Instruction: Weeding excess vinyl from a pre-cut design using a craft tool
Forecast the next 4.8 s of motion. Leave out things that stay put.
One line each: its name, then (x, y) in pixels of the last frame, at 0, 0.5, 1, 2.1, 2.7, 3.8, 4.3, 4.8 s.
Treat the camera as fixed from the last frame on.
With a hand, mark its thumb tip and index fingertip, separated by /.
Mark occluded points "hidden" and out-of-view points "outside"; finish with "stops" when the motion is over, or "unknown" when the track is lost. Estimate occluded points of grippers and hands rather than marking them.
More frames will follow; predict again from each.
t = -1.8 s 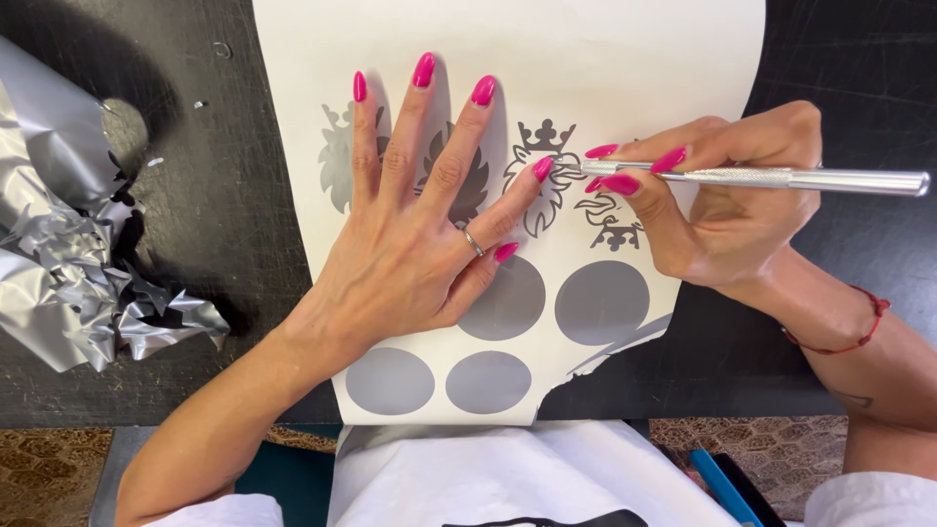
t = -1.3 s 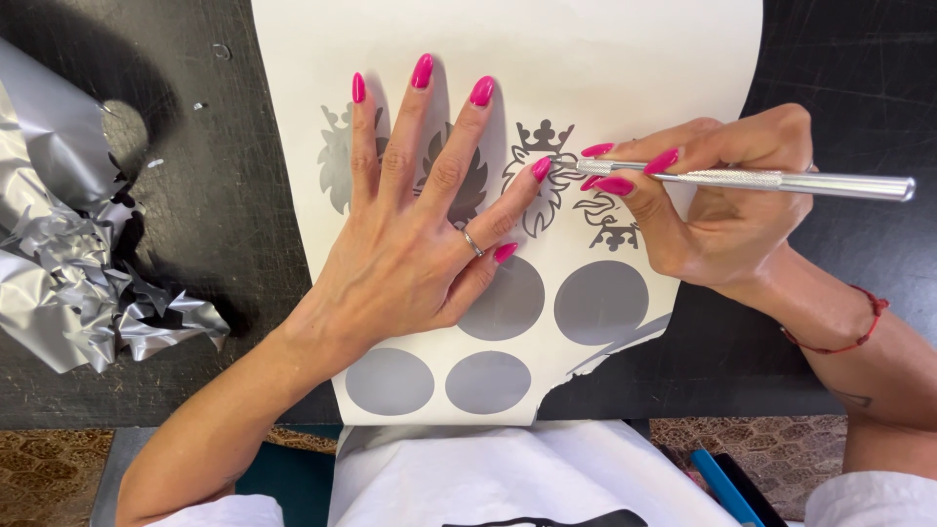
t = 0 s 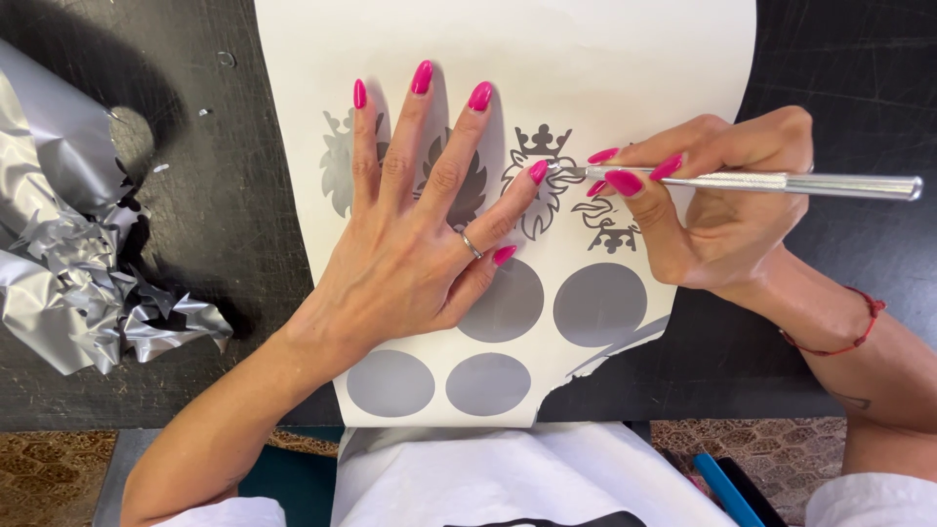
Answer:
silver craft knife: (744, 180) (797, 116) (843, 88) (599, 279) (568, 269) (563, 259) (599, 231) (726, 245)
white backing sheet with gray vinyl designs: (505, 193) (504, 196) (494, 226) (464, 290) (471, 273) (477, 259) (502, 246) (513, 237)
left hand: (501, 246)/(544, 171) (529, 233)/(554, 151) (531, 249)/(580, 155) outside outside unknown
right hand: (626, 167)/(678, 175) (698, 90)/(779, 94) (727, 72)/(797, 76) (569, 251)/(540, 248) (560, 262)/(512, 222) (594, 253)/(517, 202) (600, 232)/(556, 181) (718, 214)/(655, 124)

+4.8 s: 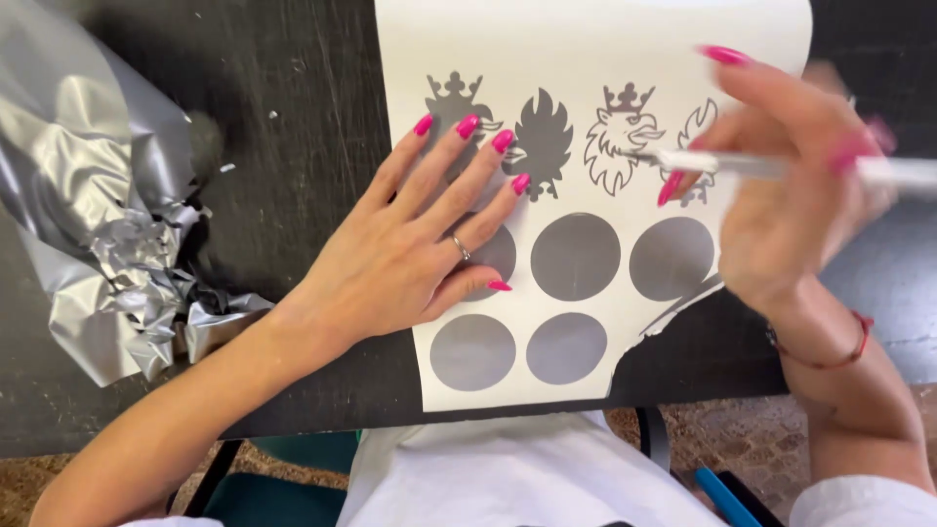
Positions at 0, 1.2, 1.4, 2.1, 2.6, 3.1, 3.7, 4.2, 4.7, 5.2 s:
silver craft knife: (791, 167) (657, 82) (654, 86) (648, 76) (663, 77) (671, 77) (652, 88) (643, 91) (648, 92) (614, 111)
white backing sheet with gray vinyl designs: (578, 198) (581, 192) (580, 189) (580, 183) (582, 186) (590, 189) stops
small jagged gray vinyl piece: (451, 124) (451, 124) (451, 124) (451, 124) (451, 124) (451, 124) (478, 152) (477, 153) (476, 154) (476, 143)
left hand: (511, 278)/(525, 180) (527, 284)/(529, 189) (524, 282)/(527, 185) (525, 278)/(524, 179) (485, 188)/(484, 116) (474, 181)/(495, 111) (481, 125)/(478, 117) (468, 113)/(470, 118) (464, 130)/(467, 132) (462, 144)/(483, 134)
right hand: (790, 134)/(713, 80) (551, 100)/(594, 79) (558, 93)/(608, 80) (556, 89)/(600, 79) (552, 92)/(601, 83) (554, 93)/(604, 86) (553, 99)/(564, 147) (537, 100)/(562, 119) (540, 99)/(573, 108) (526, 116)/(558, 117)

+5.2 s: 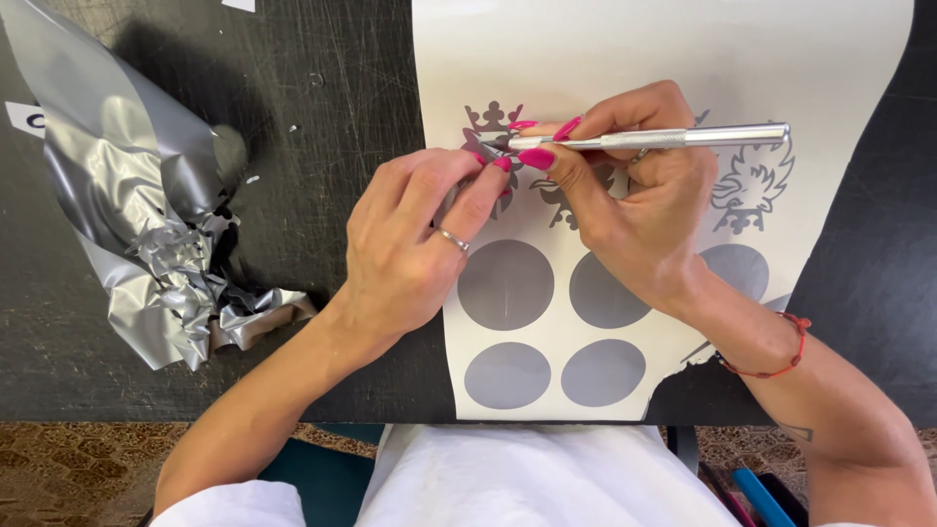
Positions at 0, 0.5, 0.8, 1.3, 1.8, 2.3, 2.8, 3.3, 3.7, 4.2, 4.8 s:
silver craft knife: (637, 141) (640, 140) (663, 128) (660, 128) (657, 132) (655, 132) (654, 132) (662, 132) (641, 130) (608, 80) (587, 84)
white backing sheet with gray vinyl designs: (609, 217) (603, 219) (598, 212) (592, 209) (596, 209) (594, 209) (595, 210) (598, 211) (584, 211) (574, 218) (554, 220)
small jagged gray vinyl piece: (490, 164) (502, 181) stops
left hand: (471, 170)/(492, 162) (487, 192)/(473, 130) (473, 189)/(474, 141) (475, 168)/(464, 140) (477, 174)/(476, 136) (470, 172)/(446, 164) (475, 176)/(466, 145) (486, 211)/(479, 140) (481, 239)/(467, 144) (471, 246)/(461, 143) (468, 253)/(449, 147)
right hand: (539, 143)/(574, 145) (538, 144)/(569, 148) (555, 129)/(598, 127) (554, 130)/(597, 127) (547, 134)/(593, 131) (547, 136)/(596, 130) (546, 136)/(594, 135) (557, 129)/(588, 139) (541, 133)/(564, 158) (513, 110)/(557, 94) (505, 114)/(552, 97)

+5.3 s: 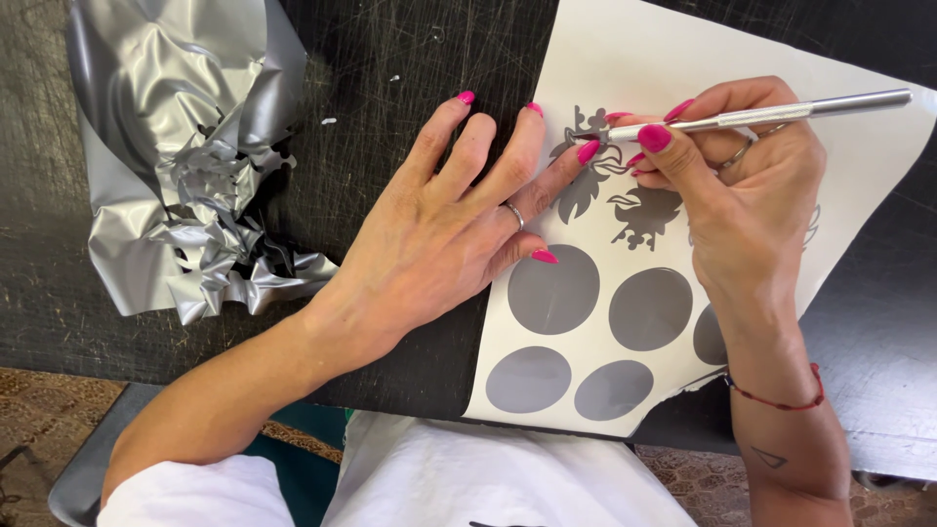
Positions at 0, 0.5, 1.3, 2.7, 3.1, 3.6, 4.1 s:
silver craft knife: (741, 119) (750, 122) (759, 124) (763, 127) (782, 126) (878, 159) (658, 241)
white backing sheet with gray vinyl designs: (674, 237) (689, 240) (691, 242) (699, 238) (697, 238) (700, 246) (690, 248)
left hand: (550, 248)/(591, 142) (555, 253)/(585, 158) (559, 265)/(583, 162) (559, 264)/(583, 163) (559, 264)/(586, 164) (565, 264)/(585, 168) (562, 269)/(569, 173)
right hand: (643, 123)/(686, 119) (648, 124)/(692, 120) (654, 124)/(698, 124) (661, 128)/(701, 126) (674, 131)/(718, 131) (820, 154)/(781, 135) (620, 272)/(628, 231)

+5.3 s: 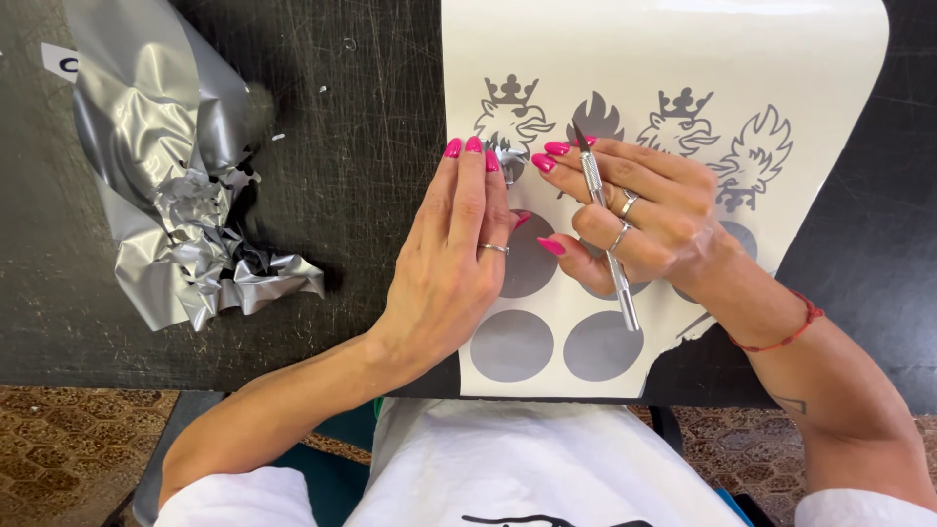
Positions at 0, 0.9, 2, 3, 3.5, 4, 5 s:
silver craft knife: (606, 227) (566, 218) (553, 211) (628, 148) (622, 143) (570, 156) (601, 219)
white backing sheet with gray vinyl designs: (622, 190) (615, 191) (605, 191) (608, 190) (600, 186) (602, 191) (617, 209)
left hand: (519, 206)/(490, 161) (449, 141)/(491, 118) (483, 118)/(484, 118) (487, 185)/(488, 158) (478, 188)/(484, 161) (479, 202)/(484, 165) (471, 137)/(495, 126)
right hand: (555, 235)/(587, 223) (530, 217)/(536, 205) (518, 215)/(532, 201) (575, 141)/(558, 128) (568, 133)/(553, 123) (555, 174)/(520, 138) (596, 227)/(559, 207)

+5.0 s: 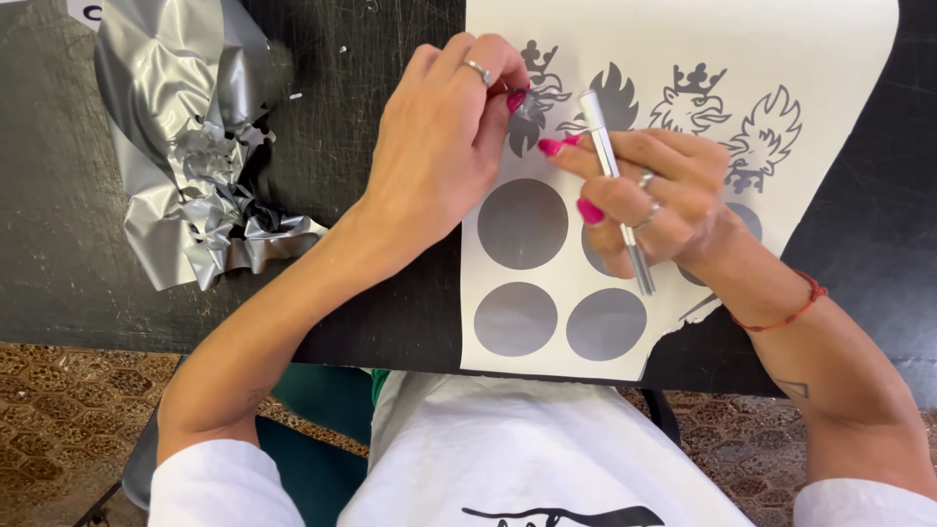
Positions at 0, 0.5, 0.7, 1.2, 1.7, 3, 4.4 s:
silver craft knife: (615, 183) (618, 171) (617, 166) (656, 134) (649, 117) outside outside
white backing sheet with gray vinyl designs: (632, 168) (636, 166) (639, 166) (641, 168) (614, 171) (625, 118) (627, 101)
small jagged gray vinyl piece: (526, 122) (533, 119) (536, 119) (439, 122) (156, 80) hidden hidden
left hand: (489, 99)/(514, 87) (498, 105)/(526, 100) (498, 101)/(530, 95) (421, 128)/(404, 92) (137, 84)/(49, 60) (520, 144)/(506, 76) (516, 137)/(520, 71)
right hand: (610, 190)/(573, 172) (607, 187)/(592, 180) (608, 189)/(599, 183) (631, 165)/(630, 153) (651, 146)/(635, 85) (620, 4)/outside (599, 19)/outside

